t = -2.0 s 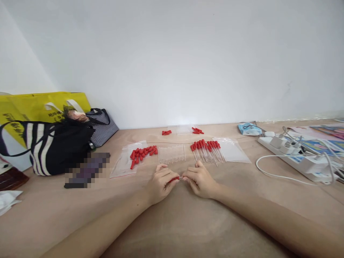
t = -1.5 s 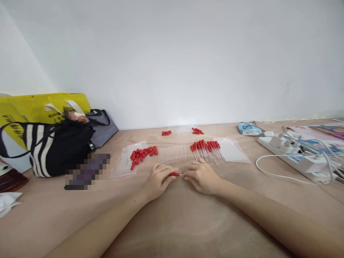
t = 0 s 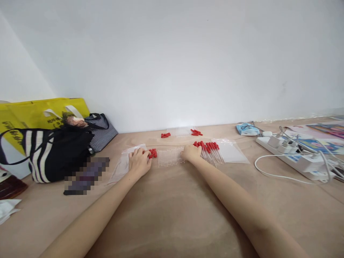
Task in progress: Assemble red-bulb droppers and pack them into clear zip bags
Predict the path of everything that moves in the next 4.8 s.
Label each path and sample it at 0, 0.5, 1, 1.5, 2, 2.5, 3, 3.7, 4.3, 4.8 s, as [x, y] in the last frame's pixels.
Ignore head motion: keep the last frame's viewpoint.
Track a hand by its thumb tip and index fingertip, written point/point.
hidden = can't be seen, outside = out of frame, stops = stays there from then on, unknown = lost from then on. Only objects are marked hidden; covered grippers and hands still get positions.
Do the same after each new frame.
red rubber bulb: hidden [150, 156] [168, 180] [171, 175] [172, 183] [174, 184] [174, 184] [172, 184] [206, 140] [211, 147]
clear glass dropper tube: [183, 154] [183, 149] [185, 170] [181, 176] [181, 182] [182, 183] [183, 183] [182, 184] [211, 150] [214, 156]
left hand: [151, 158]/[150, 157] [153, 157]/[152, 157] [171, 181]/[175, 178] [172, 176]/[175, 178] [175, 183]/[175, 186] [177, 185]/[178, 188] [178, 185]/[178, 186] [176, 186]/[176, 185] [170, 181]/[171, 168] [170, 181]/[173, 175]
right hand: [184, 153]/[185, 154] [184, 150]/[185, 152] [191, 172]/[187, 171] [188, 179]/[182, 179] [187, 183]/[183, 185] [182, 184]/[180, 188] [185, 184]/[183, 186] [186, 184]/[182, 184] [208, 147]/[207, 146] [209, 150]/[209, 149]

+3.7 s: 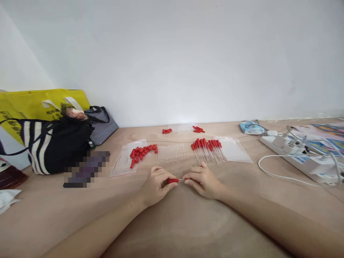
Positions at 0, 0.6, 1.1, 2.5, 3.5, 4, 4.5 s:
red rubber bulb: [173, 181] [208, 137] [213, 144] hidden hidden hidden hidden
clear glass dropper tube: [183, 181] [213, 148] [216, 154] hidden hidden hidden hidden
red rubber bulb: hidden hidden hidden [172, 180] [171, 170] [172, 179] [173, 182]
clear glass dropper tube: hidden hidden hidden [186, 144] [182, 171] [181, 178] [181, 181]
left hand: [177, 183]/[176, 181] [170, 177]/[171, 164] [171, 177]/[173, 172] [168, 180]/[167, 181] [172, 172]/[175, 173] [175, 178]/[176, 183] [176, 182]/[176, 186]
right hand: [186, 181]/[183, 181] [210, 144]/[209, 143] [211, 147]/[211, 146] [188, 150]/[190, 151] [189, 175]/[186, 176] [188, 178]/[188, 181] [185, 181]/[186, 185]

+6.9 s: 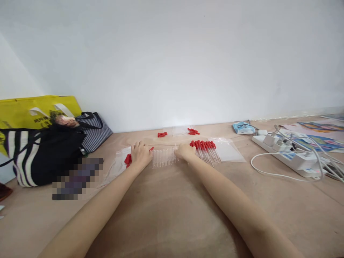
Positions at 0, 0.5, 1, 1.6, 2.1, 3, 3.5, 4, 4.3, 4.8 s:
red rubber bulb: [151, 150] [167, 182] [169, 178] [168, 180] [171, 184] [172, 167] [188, 148] hidden hidden hidden
clear glass dropper tube: [176, 150] [183, 168] [181, 175] [177, 179] [178, 183] [183, 169] [192, 157] hidden hidden hidden
left hand: [150, 150]/[148, 152] [166, 185]/[165, 185] [170, 179]/[172, 180] [171, 180]/[172, 183] [174, 183]/[175, 187] [167, 181]/[168, 163] [168, 181]/[170, 174] [166, 180]/[169, 176] [147, 156]/[148, 154] [146, 151]/[146, 152]
right hand: [177, 152]/[179, 153] [189, 174]/[184, 172] [186, 179]/[183, 179] [184, 182]/[180, 182] [185, 183]/[180, 184] [190, 171]/[187, 171] [192, 152]/[192, 152] [184, 153]/[185, 155] [175, 153]/[178, 154] [175, 154]/[175, 154]

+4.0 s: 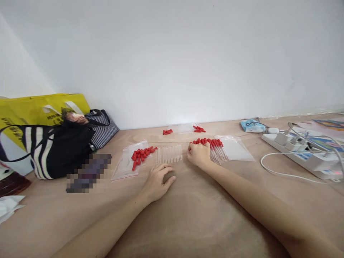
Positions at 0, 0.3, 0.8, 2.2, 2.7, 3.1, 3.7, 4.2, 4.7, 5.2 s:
red rubber bulb: hidden [152, 151] [152, 146] [174, 171] [174, 171] [177, 178] [177, 180] [190, 147] [198, 143] hidden
clear glass dropper tube: hidden hidden [179, 152] [185, 172] [185, 173] [185, 177] [185, 179] [199, 153] [200, 153] hidden
left hand: [173, 176]/[175, 173] [153, 152]/[154, 151] [152, 148]/[152, 148] [174, 173]/[178, 173] [176, 174]/[179, 175] [179, 178]/[180, 182] [181, 180]/[182, 183] [172, 176]/[175, 171] stops
right hand: [190, 151]/[190, 152] [181, 151]/[184, 151] [180, 151]/[181, 151] [195, 174]/[189, 173] [193, 176]/[189, 177] [197, 176]/[188, 177] [192, 177]/[188, 180] [201, 155]/[199, 156] [199, 148]/[199, 146] [184, 152]/[185, 151]

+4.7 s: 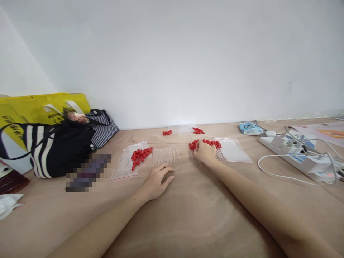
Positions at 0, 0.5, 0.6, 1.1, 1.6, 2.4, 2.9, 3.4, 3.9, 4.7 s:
red rubber bulb: hidden hidden hidden [147, 149] [158, 147] [175, 174] [175, 172] [176, 180] [176, 182] [192, 147]
clear glass dropper tube: [177, 153] [177, 153] [177, 154] [176, 152] [192, 161] [186, 171] [184, 174] [185, 180] [184, 181] [201, 154]
left hand: [172, 177]/[175, 173] [172, 177]/[176, 173] [172, 177]/[175, 173] [150, 148]/[148, 149] [156, 151]/[156, 151] [177, 175]/[178, 176] [178, 174]/[178, 178] [180, 181]/[180, 185] [181, 182]/[181, 185] [170, 172]/[172, 166]
right hand: [198, 150]/[198, 148] [183, 153]/[185, 152] [179, 153]/[181, 151] [180, 155]/[181, 152] [198, 166]/[194, 165] [194, 173]/[189, 173] [190, 178]/[186, 178] [194, 179]/[189, 182] [188, 182]/[185, 183] [202, 153]/[199, 152]

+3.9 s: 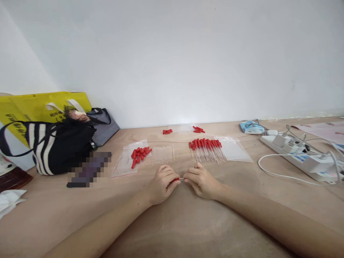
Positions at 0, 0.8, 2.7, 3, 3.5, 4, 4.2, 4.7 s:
red rubber bulb: [175, 180] [192, 146] hidden hidden hidden hidden hidden hidden
clear glass dropper tube: [183, 179] [199, 152] hidden hidden hidden hidden hidden hidden
red rubber bulb: hidden hidden [149, 149] [149, 147] [174, 170] [175, 170] [175, 171] [179, 179]
clear glass dropper tube: hidden hidden [181, 148] [191, 157] [185, 167] [184, 170] [184, 172] [186, 178]
left hand: [180, 181]/[180, 183] [169, 170]/[171, 164] [150, 150]/[149, 150] [148, 147]/[147, 148] [175, 172]/[177, 168] [177, 172]/[180, 173] [178, 172]/[180, 175] [181, 179]/[181, 183]
right hand: [186, 180]/[184, 181] [202, 152]/[198, 151] [186, 156]/[185, 154] [200, 162]/[194, 159] [192, 170]/[189, 169] [190, 173]/[187, 174] [190, 175]/[187, 176] [193, 177]/[189, 179]

